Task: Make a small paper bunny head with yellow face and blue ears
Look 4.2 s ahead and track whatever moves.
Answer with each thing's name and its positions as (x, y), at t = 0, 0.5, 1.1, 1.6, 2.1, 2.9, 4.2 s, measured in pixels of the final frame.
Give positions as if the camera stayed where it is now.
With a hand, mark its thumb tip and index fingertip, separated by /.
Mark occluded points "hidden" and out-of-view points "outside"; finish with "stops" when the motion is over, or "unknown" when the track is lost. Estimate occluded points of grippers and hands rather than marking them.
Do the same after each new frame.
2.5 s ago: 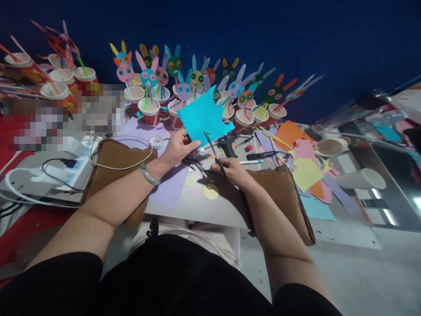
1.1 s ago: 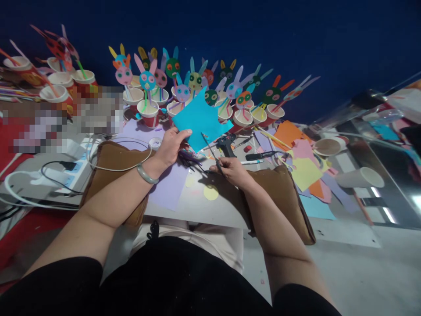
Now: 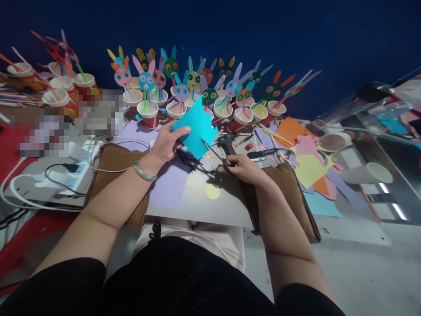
black-handled scissors: (222, 159) (223, 158) (231, 150) (217, 159) (216, 157) (216, 156) (213, 160)
large blue paper sheet: (197, 128) (196, 130) (195, 119) (193, 120) (197, 130) (194, 126) (186, 131)
left hand: (191, 128)/(187, 125) (185, 117)/(185, 123) (198, 137)/(194, 130) (200, 136)/(195, 133) (204, 141)/(200, 138) (203, 139)/(197, 142) (193, 138)/(200, 132)
right hand: (215, 169)/(235, 168) (215, 169)/(235, 167) (221, 159)/(238, 162) (209, 173)/(220, 172) (212, 168)/(221, 172) (209, 164)/(223, 171) (204, 168)/(222, 172)

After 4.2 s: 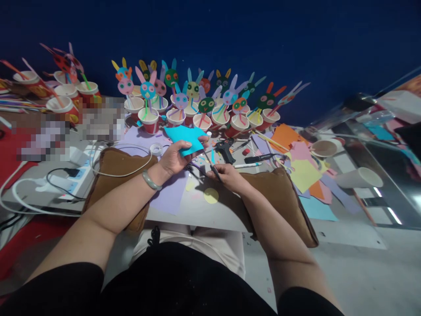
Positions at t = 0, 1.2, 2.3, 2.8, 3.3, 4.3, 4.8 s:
black-handled scissors: (212, 165) (272, 152) (220, 156) (233, 145) (235, 143) (229, 147) (230, 147)
large blue paper sheet: (186, 138) (265, 142) stops
small blue paper piece: hidden (217, 157) (211, 155) (212, 160) (208, 154) (209, 160) (212, 161)
left hand: (193, 144)/(199, 138) (208, 159)/(202, 157) (211, 160)/(205, 158) (209, 161)/(202, 159) (209, 154)/(200, 153) (209, 159)/(208, 156) (212, 159)/(206, 156)
right hand: (203, 173)/(220, 177) (256, 137)/(265, 148) (207, 163)/(220, 160) (214, 161)/(225, 159) (218, 149)/(221, 154) (213, 160)/(217, 156) (214, 160)/(218, 156)

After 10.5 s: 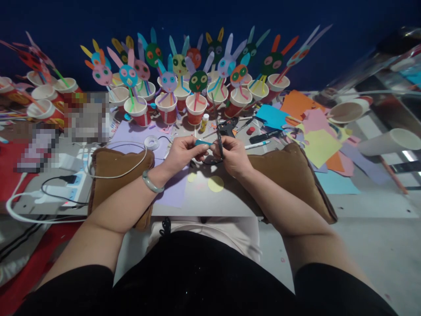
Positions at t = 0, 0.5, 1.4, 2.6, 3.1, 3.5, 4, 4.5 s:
black-handled scissors: (220, 137) (220, 135) (216, 135) (214, 137) (214, 138) (227, 128) (217, 135) (226, 131)
left hand: (214, 145)/(203, 152) (208, 140)/(204, 144) (208, 138)/(202, 143) (212, 144)/(203, 147) (208, 139)/(200, 143) (204, 135)/(197, 140) (201, 127)/(199, 145) (207, 142)/(200, 147)
right hand: (206, 147)/(216, 148) (207, 145)/(218, 147) (208, 143)/(212, 144) (206, 145)/(214, 149) (206, 145)/(214, 149) (214, 136)/(218, 144) (208, 145)/(215, 148) (213, 139)/(215, 143)

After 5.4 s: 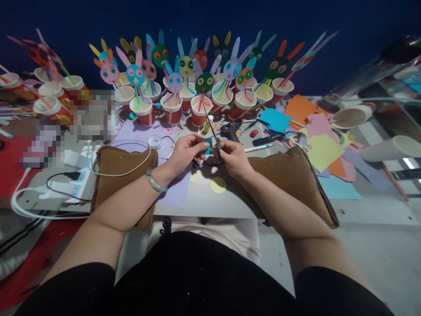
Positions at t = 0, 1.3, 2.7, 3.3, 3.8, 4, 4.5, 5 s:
black-handled scissors: (216, 140) (219, 139) (207, 150) (207, 150) (207, 149) (207, 149) (251, 124) (209, 150)
small blue paper piece: (209, 144) (215, 153) (199, 132) stops
left hand: (214, 143)/(205, 144) (217, 159)/(209, 158) (202, 132)/(194, 135) (203, 134)/(196, 137) (203, 134)/(196, 136) (202, 133)/(195, 136) (199, 127)/(196, 130) (202, 132)/(193, 135)
right hand: (208, 148)/(215, 153) (211, 146)/(220, 151) (203, 160)/(208, 165) (204, 159)/(209, 165) (203, 157)/(207, 165) (200, 158)/(205, 168) (258, 115)/(246, 136) (200, 159)/(211, 165)

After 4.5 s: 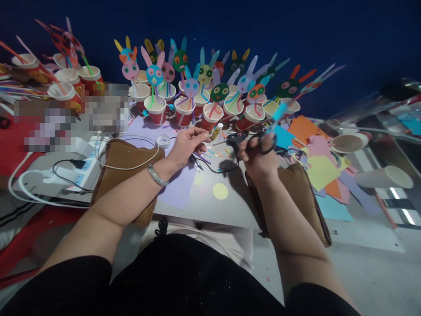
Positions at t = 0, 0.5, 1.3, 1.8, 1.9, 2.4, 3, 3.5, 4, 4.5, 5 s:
black-handled scissors: (262, 136) (218, 155) (266, 140) (224, 153) (224, 154) (216, 157) (215, 155) (215, 156) (229, 147) (234, 147) (226, 152)
small blue paper piece: (210, 137) (210, 137) (208, 136) (206, 138) (206, 135) (207, 133) (208, 134) (206, 134) (207, 137) (215, 152) (215, 142)
left hand: (211, 132)/(207, 134) (215, 137)/(204, 139) (211, 137)/(203, 139) (210, 139)/(202, 136) (209, 139)/(203, 136) (211, 138)/(204, 134) (212, 138)/(203, 135) (210, 138)/(202, 134) (211, 141)/(204, 137) (222, 156)/(214, 154) (219, 145)/(210, 145)
right hand: (271, 129)/(254, 147) (208, 163)/(217, 170) (264, 134)/(252, 151) (213, 163)/(222, 164) (213, 164)/(222, 165) (210, 167)/(216, 171) (212, 165)/(215, 172) (208, 164)/(217, 172) (218, 154)/(223, 163) (218, 153)/(225, 158) (217, 160)/(222, 163)

